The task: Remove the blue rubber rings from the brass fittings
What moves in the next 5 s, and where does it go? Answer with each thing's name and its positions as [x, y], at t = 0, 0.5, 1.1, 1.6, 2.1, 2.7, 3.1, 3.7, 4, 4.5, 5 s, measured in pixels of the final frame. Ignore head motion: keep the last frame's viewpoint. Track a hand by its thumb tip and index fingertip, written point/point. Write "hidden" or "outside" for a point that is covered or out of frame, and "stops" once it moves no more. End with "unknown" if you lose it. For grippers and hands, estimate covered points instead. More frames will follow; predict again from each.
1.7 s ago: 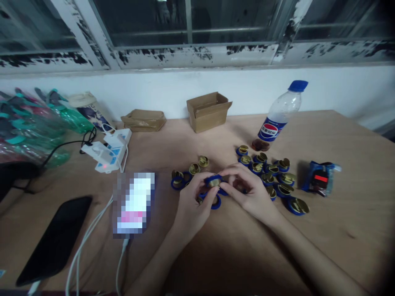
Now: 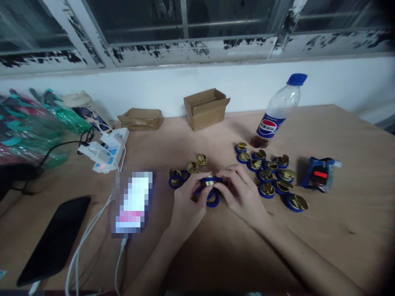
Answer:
left hand: [211, 186]/[212, 177] [213, 189]/[215, 177] [211, 189]/[208, 182] [211, 189]/[209, 180] [212, 190]/[208, 186] [209, 182]/[200, 179] [211, 182]/[202, 180] [211, 184]/[203, 182] [213, 186]/[204, 180] [212, 186]/[205, 184] [210, 187]/[205, 186]
right hand: [220, 185]/[217, 179] [221, 187]/[220, 186] [220, 187]/[220, 185] [221, 186]/[220, 184] [221, 188]/[220, 186] [219, 184]/[221, 177] [220, 184]/[221, 180] [216, 191]/[223, 179] [218, 191]/[225, 184] [218, 191]/[223, 186] [216, 192]/[222, 185]

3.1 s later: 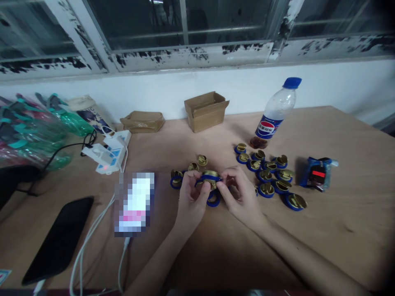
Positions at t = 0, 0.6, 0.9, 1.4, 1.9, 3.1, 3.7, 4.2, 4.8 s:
brass fitting: [210, 178] [213, 178] [214, 179] [213, 180] [213, 180] [194, 172] [200, 175] [214, 187] [213, 187]
blue rubber ring: [210, 178] [213, 177] [214, 180] [213, 182] [213, 184] [207, 195] [218, 187] stops
left hand: [211, 182]/[202, 180] [212, 183]/[203, 182] [214, 185]/[204, 180] [212, 186]/[206, 184] [210, 187]/[206, 186] [190, 169]/[192, 175] [207, 183]/[195, 173] [214, 192]/[218, 180] [214, 191]/[218, 177]
right hand: [220, 184]/[221, 180] [216, 191]/[223, 179] [218, 190]/[224, 183] [218, 190]/[223, 186] [217, 192]/[222, 185] [215, 197]/[213, 193] [226, 177]/[224, 171] [220, 183]/[220, 177] [222, 185]/[217, 184]

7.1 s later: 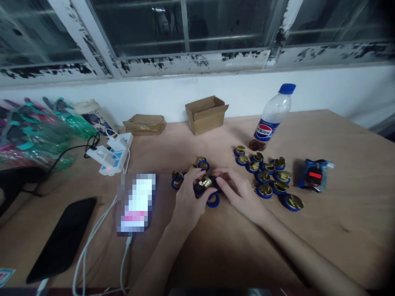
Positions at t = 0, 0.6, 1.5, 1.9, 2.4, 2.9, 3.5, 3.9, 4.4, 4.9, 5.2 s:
brass fitting: [206, 183] [227, 167] [212, 171] stops
brass fitting: [242, 160] [242, 160] [240, 163] [221, 166] [210, 181] [208, 181] [210, 184] [210, 187] [209, 182] stops
blue rubber ring: [241, 162] [241, 162] [239, 165] [220, 166] [209, 178] [207, 178] [209, 181] [211, 184] [210, 180] stops
left hand: [211, 187]/[204, 173] [213, 187]/[210, 178] [211, 187]/[213, 186] [212, 185]/[208, 171] [213, 186]/[213, 175] [211, 186]/[207, 173] [212, 188]/[208, 179] [212, 189]/[211, 182] [211, 186]/[210, 177] [210, 186]/[208, 177] [210, 186]/[206, 179]
right hand: [219, 179]/[213, 174] [232, 167]/[231, 173] [246, 161]/[244, 161] [232, 170]/[229, 172] [218, 184]/[216, 179] [218, 185]/[213, 179] [219, 187]/[215, 180] [218, 187]/[215, 183] stops

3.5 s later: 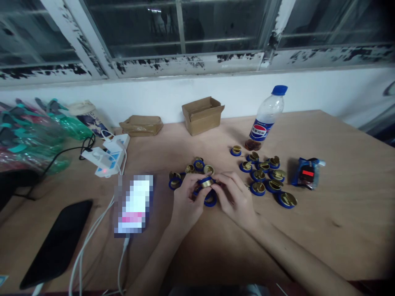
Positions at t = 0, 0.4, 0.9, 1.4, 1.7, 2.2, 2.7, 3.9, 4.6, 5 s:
right hand: [215, 186]/[211, 179] [215, 187]/[212, 183] [214, 185]/[212, 181] [214, 186]/[213, 181] [212, 185]/[213, 180] [215, 186]/[216, 187] [217, 184]/[216, 185] [215, 187]/[216, 186] [213, 188]/[215, 185] [212, 188]/[216, 181]

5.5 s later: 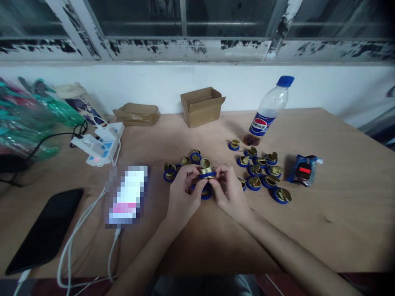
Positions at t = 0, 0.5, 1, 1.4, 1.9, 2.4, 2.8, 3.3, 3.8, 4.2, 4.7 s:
brass fitting: [207, 172] [206, 174] [205, 175] [205, 176] [206, 179] [206, 173] [197, 168] [194, 167] [206, 176] [208, 179] [211, 182]
blue rubber ring: [207, 175] [206, 177] [204, 179] [205, 181] [206, 184] [211, 182] [204, 189] [207, 181] hidden hidden hidden
left hand: [204, 179]/[198, 176] [202, 180]/[197, 177] [202, 181]/[197, 177] [202, 183]/[197, 180] [202, 186]/[199, 184] [203, 176]/[196, 182] [193, 167]/[188, 169] [199, 176]/[192, 157] [210, 186]/[206, 167] [212, 188]/[210, 172] [210, 190]/[217, 177]
right hand: [212, 180]/[213, 176] [208, 184]/[213, 181] [204, 186]/[213, 185] [204, 187]/[214, 186] [208, 189]/[214, 190] [212, 182]/[217, 185] [210, 190]/[208, 190] [215, 176]/[214, 169] [215, 178]/[215, 175] [214, 181]/[214, 177] [218, 179]/[220, 180]

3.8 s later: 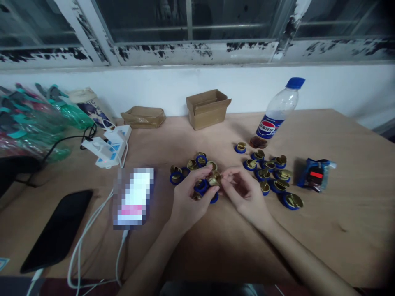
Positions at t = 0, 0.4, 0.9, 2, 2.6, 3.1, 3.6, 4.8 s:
brass fitting: [214, 179] [216, 183] [218, 186] [216, 189] [216, 183] [217, 186] [218, 184] [211, 181]
left hand: [218, 189]/[214, 170] [219, 191]/[218, 175] [218, 193]/[224, 180] [216, 194]/[225, 184] [214, 189]/[221, 176] [213, 191]/[224, 176] [215, 191]/[225, 176] [214, 185]/[210, 177]
right hand: [222, 182]/[223, 178] [222, 184]/[222, 181] [225, 183]/[228, 184] [224, 187]/[228, 189] [224, 183]/[222, 182] [219, 187]/[229, 197] [219, 186]/[232, 196] [236, 169]/[230, 170]

